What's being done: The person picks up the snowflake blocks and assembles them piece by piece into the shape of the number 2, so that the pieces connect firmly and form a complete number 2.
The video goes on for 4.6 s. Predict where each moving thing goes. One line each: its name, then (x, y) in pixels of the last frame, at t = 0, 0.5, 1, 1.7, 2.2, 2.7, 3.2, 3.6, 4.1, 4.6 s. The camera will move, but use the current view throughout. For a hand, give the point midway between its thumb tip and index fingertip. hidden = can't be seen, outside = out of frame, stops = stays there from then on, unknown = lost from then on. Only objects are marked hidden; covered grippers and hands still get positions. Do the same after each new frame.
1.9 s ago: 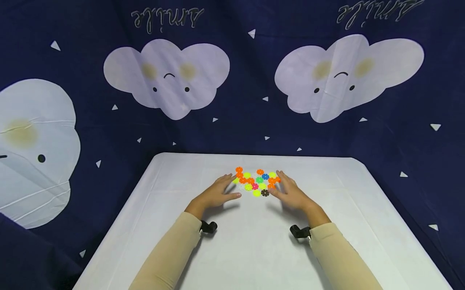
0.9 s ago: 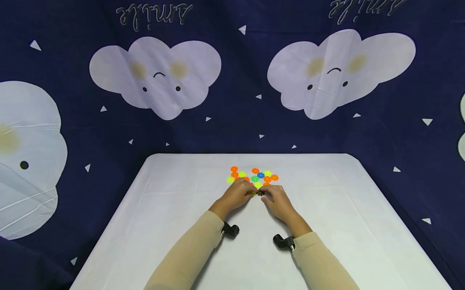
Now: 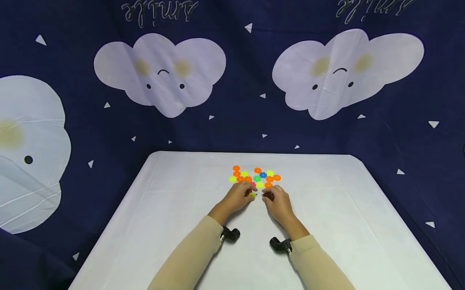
yellow snowflake block: (252, 194) (249, 193) (250, 194) (250, 200) (249, 197) (244, 197) (240, 192) stops
dark brown snowflake block: (266, 195) (259, 193) (256, 193) (254, 200) (254, 196) (250, 195) (247, 190) stops
orange snowflake block: (269, 184) (269, 184) (269, 184) (269, 184) (269, 184) (269, 184) (269, 185) (270, 188) (260, 190) (254, 192)
left hand: (256, 195) (251, 194) (251, 194) (252, 199) (256, 199) (253, 196) (249, 191) stops
right hand: (264, 195) (262, 193) (259, 194) (257, 197) (256, 196) (264, 190) (270, 186) (268, 187) (261, 190) (255, 192)

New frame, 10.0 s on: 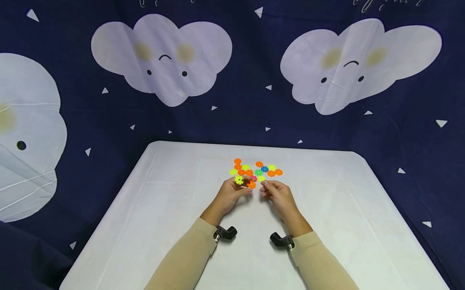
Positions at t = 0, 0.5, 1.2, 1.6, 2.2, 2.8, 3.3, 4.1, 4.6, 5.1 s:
yellow snowflake block: (239, 180) (237, 177) (235, 178) (235, 178) (237, 182) (233, 175) (230, 175) (227, 179) stops
dark brown snowflake block: (246, 183) (243, 178) (242, 179) (242, 179) (243, 182) (238, 176) (236, 175) stops
orange snowflake block: (251, 185) (249, 181) (248, 181) (248, 181) (248, 183) (243, 178) (241, 177) stops
yellow snowflake block: (261, 179) (262, 178) (256, 183) (253, 185) (252, 184) (249, 182) (247, 180) stops
left hand: (253, 185) (250, 182) (249, 181) (248, 181) (250, 183) (246, 178) stops
right hand: (263, 184) (264, 179) (258, 183) (256, 185) (255, 186) (256, 185) (256, 180) (254, 183) stops

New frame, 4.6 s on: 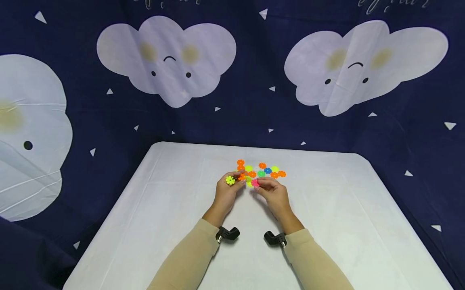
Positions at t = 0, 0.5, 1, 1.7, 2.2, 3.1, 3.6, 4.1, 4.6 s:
yellow snowflake block: (230, 180) (231, 180) (232, 180) (232, 181) (233, 181) (223, 184) (226, 186) (230, 190) (231, 190)
orange snowflake block: (242, 177) (243, 178) (243, 179) (243, 179) (243, 178) (231, 176) (233, 177) (236, 181) (236, 181)
yellow snowflake block: (248, 179) (248, 180) (249, 182) (249, 181) (250, 178) (237, 175) (239, 176) (242, 179) (243, 178)
pink snowflake block: (255, 184) (255, 184) (254, 186) (254, 184) (256, 181) (244, 176) (246, 177) stops

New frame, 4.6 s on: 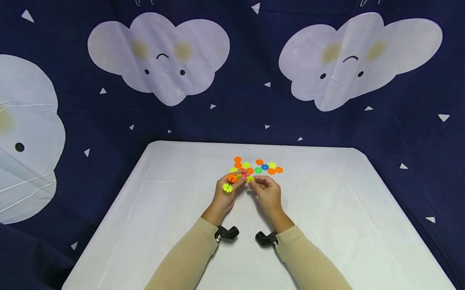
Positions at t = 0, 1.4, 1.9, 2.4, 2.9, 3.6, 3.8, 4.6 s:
yellow snowflake block: (227, 188) (219, 177) (221, 182) (221, 186) (222, 186) (221, 187) (222, 187) (221, 191)
dark brown snowflake block: (230, 183) (223, 174) (224, 178) (224, 181) (225, 181) (225, 182) stops
green snowflake block: (258, 170) (259, 170) (255, 182) (250, 181) stops
right hand: (252, 180) (258, 169) (255, 180) (251, 182) stops

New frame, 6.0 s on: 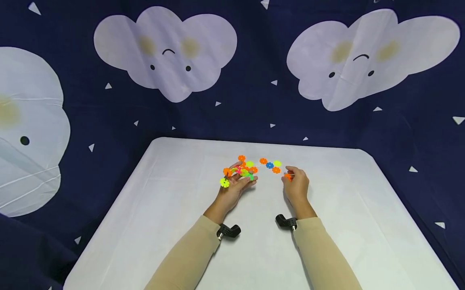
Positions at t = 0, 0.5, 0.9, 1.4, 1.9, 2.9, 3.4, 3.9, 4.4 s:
yellow snowflake block: (225, 183) (227, 191) (238, 203) (242, 204) (230, 188) (226, 187) (223, 191) stops
dark brown snowflake block: (226, 177) (227, 185) (236, 196) (239, 197) (228, 181) (225, 181) (222, 184) stops
orange snowflake block: (227, 172) (227, 179) (233, 188) (237, 190) (227, 174) (223, 174) stops
yellow snowflake block: (233, 170) (232, 174) (236, 183) (239, 184) (230, 171) (226, 171) stops
pink snowflake block: (239, 170) (236, 172) (238, 178) (241, 179) (233, 169) (229, 168) stops
yellow snowflake block: (245, 172) (242, 173) (245, 177) (248, 178) (240, 169) (235, 168) stops
green snowflake block: (250, 176) (249, 175) (250, 178) (253, 179) (244, 171) stops
orange snowflake block: (288, 176) (263, 180) (257, 182) (258, 181) (249, 178) (245, 177) stops
left hand: (246, 170) (250, 175) (252, 176) (254, 179) (247, 172) (241, 169) stops
right hand: (285, 173) (263, 180) (258, 184) (258, 185) (255, 184) (251, 182) stops

